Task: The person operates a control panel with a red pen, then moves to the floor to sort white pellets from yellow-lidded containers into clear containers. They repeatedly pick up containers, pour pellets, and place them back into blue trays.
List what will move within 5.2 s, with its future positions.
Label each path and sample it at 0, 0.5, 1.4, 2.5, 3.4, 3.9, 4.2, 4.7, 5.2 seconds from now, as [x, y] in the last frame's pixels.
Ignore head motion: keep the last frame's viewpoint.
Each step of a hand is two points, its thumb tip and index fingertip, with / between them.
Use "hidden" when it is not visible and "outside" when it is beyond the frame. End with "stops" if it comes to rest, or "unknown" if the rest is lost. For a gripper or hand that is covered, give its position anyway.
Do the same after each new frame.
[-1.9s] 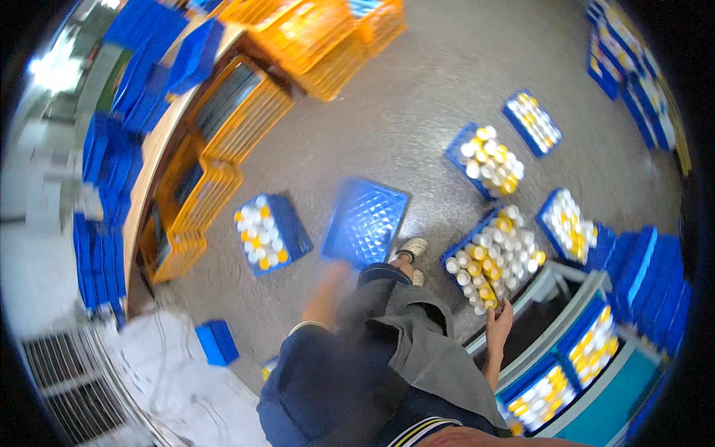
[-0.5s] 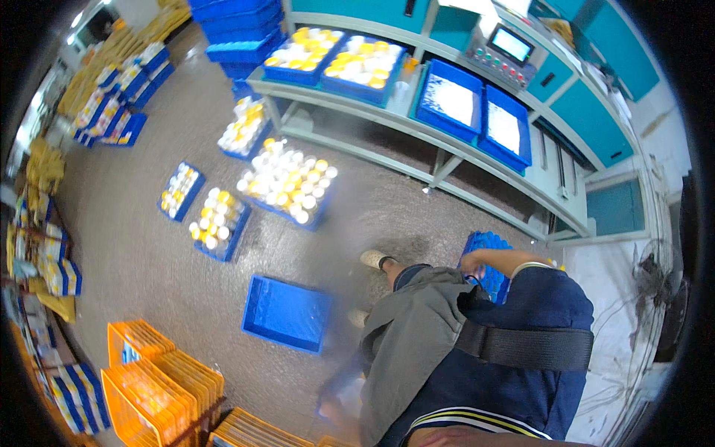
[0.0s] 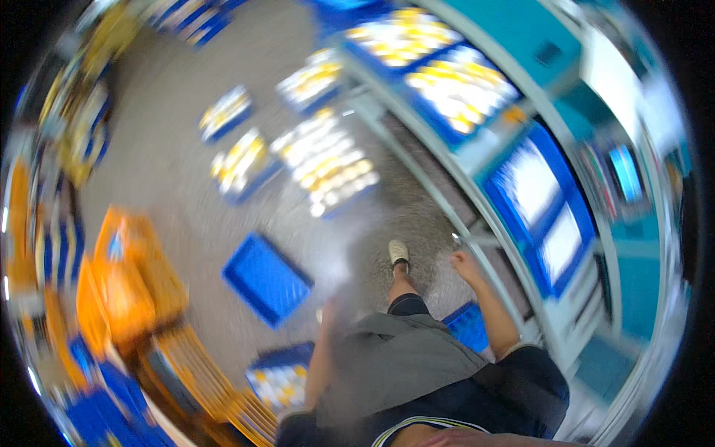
empty blue plastic crate: [267, 279] [267, 279] [267, 279] [267, 279] [267, 279] [267, 279] [267, 279] [256, 265] [266, 254]
single yellow plastic cup: hidden hidden [145, 421] [197, 418] [275, 270] [359, 249] [346, 247] [342, 239] [338, 236]
left hand: [342, 302]/[339, 298] [305, 333]/[305, 334] [312, 366]/[313, 362] [252, 415]/[254, 414] [255, 322]/[253, 318] [245, 250]/[245, 245] [219, 227]/[222, 224] [237, 232]/[238, 234] [248, 207]/[251, 213]
right hand: [449, 258]/[452, 258] [356, 248]/[359, 248] [158, 415]/[156, 414] [200, 408]/[199, 405] [282, 285]/[291, 271] [355, 253]/[380, 247] [340, 253]/[361, 256] [336, 246]/[351, 245] [331, 240]/[347, 243]

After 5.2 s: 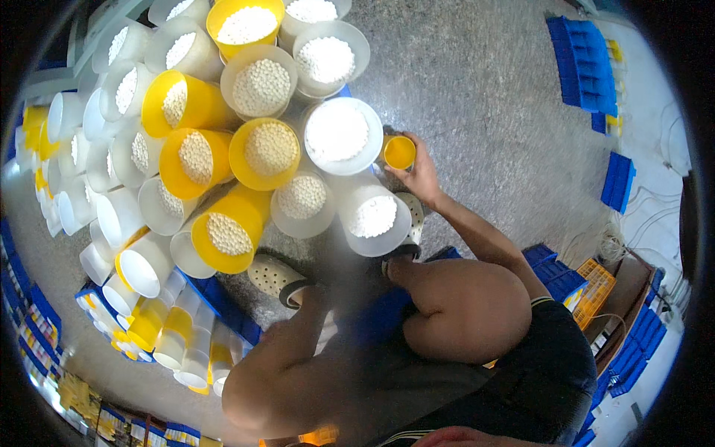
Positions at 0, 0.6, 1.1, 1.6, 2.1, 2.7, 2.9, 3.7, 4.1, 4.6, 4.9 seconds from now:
empty blue plastic crate: [374, 313] [387, 330] [509, 336] stops
yellow and clear pair of pellet cups: [284, 178] [284, 178] [284, 178] [281, 175] [325, 287] [327, 236] [329, 264] [329, 264] [329, 264] hidden hidden
pair of clear pellet cups: hidden hidden hidden hidden [286, 154] [286, 154] [286, 154] [299, 183] [350, 265] [344, 254] [344, 254]
pair of yellow pellet cups: hidden hidden hidden hidden hidden hidden hidden hidden [295, 158] [295, 158] [292, 128]
left hand: [267, 317]/[280, 313] [255, 321]/[269, 318] [190, 337]/[207, 326] [302, 283]/[309, 263] [314, 243]/[317, 226] [311, 258]/[312, 247] [317, 293]/[322, 283] [318, 271]/[315, 258] [301, 231]/[304, 216] [308, 218]/[315, 202] [302, 211]/[311, 195]
right hand: [388, 169]/[408, 135] [442, 265]/[445, 260] [434, 153]/[429, 140] [295, 176]/[303, 169] [374, 302]/[364, 287] [340, 253]/[341, 249] [332, 255]/[323, 251] [304, 176]/[306, 175] [372, 263]/[372, 263] [336, 221]/[327, 207] [309, 158]/[307, 138]

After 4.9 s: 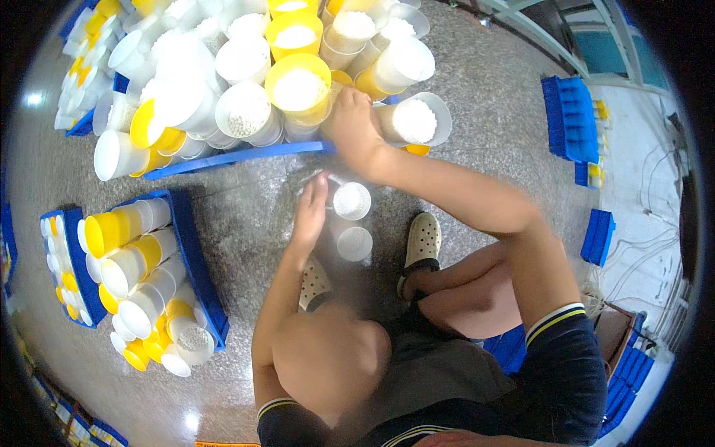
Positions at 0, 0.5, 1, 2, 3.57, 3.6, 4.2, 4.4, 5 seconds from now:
pair of yellow pellet cups: [341, 89] [347, 104] [296, 214] [291, 269] [306, 223] [306, 224] [301, 229] [301, 229] [292, 232]
left hand: [320, 177]/[326, 174] [310, 158]/[326, 158] [253, 187]/[297, 174] [269, 248]/[293, 242] [287, 203]/[304, 193] [288, 205]/[302, 194] [276, 210]/[296, 200] [274, 213]/[295, 203] [267, 217]/[288, 207]
right hand: [343, 124]/[345, 109] [352, 134]/[353, 124] [329, 203]/[323, 187] [318, 93]/[323, 92] [431, 153]/[429, 142] [431, 154]/[429, 143] [327, 123]/[325, 121] [326, 115]/[323, 113] [331, 117]/[330, 116]

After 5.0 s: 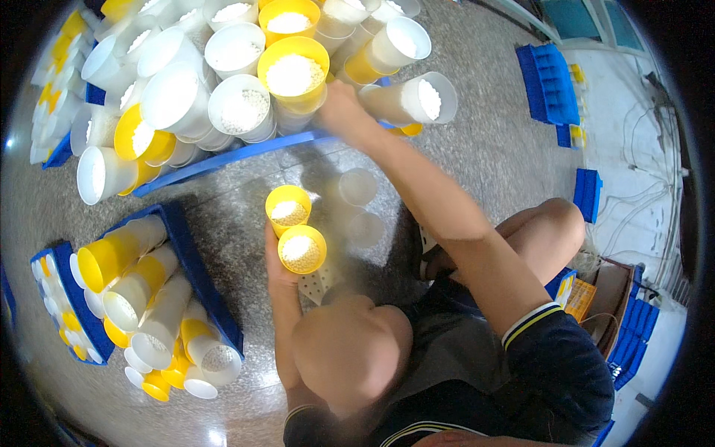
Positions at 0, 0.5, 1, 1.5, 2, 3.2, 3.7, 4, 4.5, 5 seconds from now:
pair of yellow pellet cups: [295, 228] [306, 217] [316, 213] [315, 213] [311, 217] [326, 224] [335, 235] [341, 220] [336, 223] [328, 223]
left hand: [266, 217]/[285, 203] [284, 206]/[294, 192] [284, 198]/[309, 185] [280, 200]/[308, 185] [275, 206]/[303, 190] [288, 198]/[321, 195] [302, 199]/[336, 200] [301, 188]/[335, 186] [294, 192]/[329, 193] [286, 196]/[319, 196]
right hand: [319, 106]/[317, 105] [425, 134]/[425, 127] [429, 122]/[430, 117] [331, 123]/[326, 120] [313, 104]/[313, 102] [368, 204]/[350, 191] [343, 213]/[335, 205] [428, 136]/[425, 127] [412, 155]/[406, 145] [352, 253]/[340, 250]

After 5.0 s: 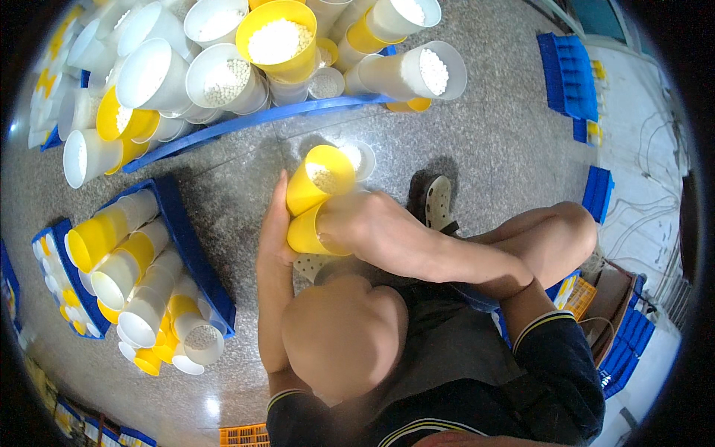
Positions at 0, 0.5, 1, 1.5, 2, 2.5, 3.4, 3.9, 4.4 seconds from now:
pair of yellow pellet cups: [323, 200] [325, 193] [329, 189] [369, 91] [336, 55] [334, 62] stops
left hand: [279, 169]/[315, 170] [280, 166]/[319, 166] [280, 162]/[324, 160] [287, 153]/[294, 145] [333, 202]/[321, 174] [358, 213]/[326, 151] [363, 232]/[330, 162] [362, 233]/[328, 166] [358, 207]/[329, 169]
right hand: [343, 235]/[330, 231] [431, 128]/[427, 119] [383, 172]/[376, 149] [388, 93]/[388, 89] [342, 50]/[347, 50] [342, 54]/[342, 54] [334, 58]/[337, 60] [365, 154]/[353, 144] [355, 173]/[351, 170]

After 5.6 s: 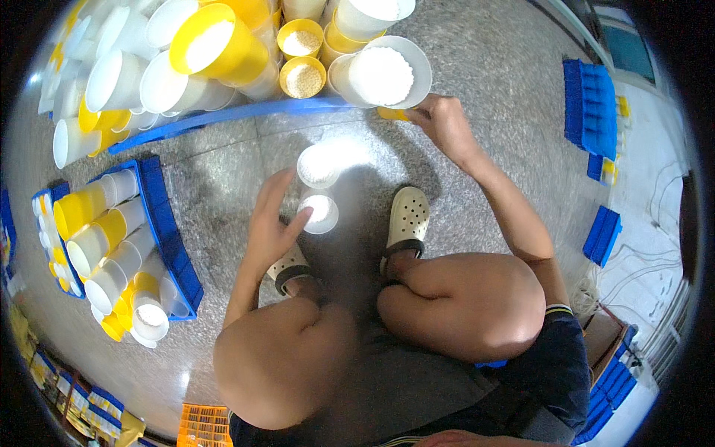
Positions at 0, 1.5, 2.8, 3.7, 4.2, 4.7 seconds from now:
pair of clear pellet cups: [318, 190] [319, 187] [301, 49] stops
left hand: [307, 208]/[292, 169] [305, 197]/[315, 181] [287, 63]/[295, 50] [323, 214]/[307, 179] [331, 233]/[318, 202] [336, 224]/[316, 170]
right hand: [406, 114]/[403, 106] [421, 109]/[412, 101] [313, 178]/[307, 173] [382, 155]/[367, 148] [326, 228]/[331, 228] [358, 189]/[348, 183]

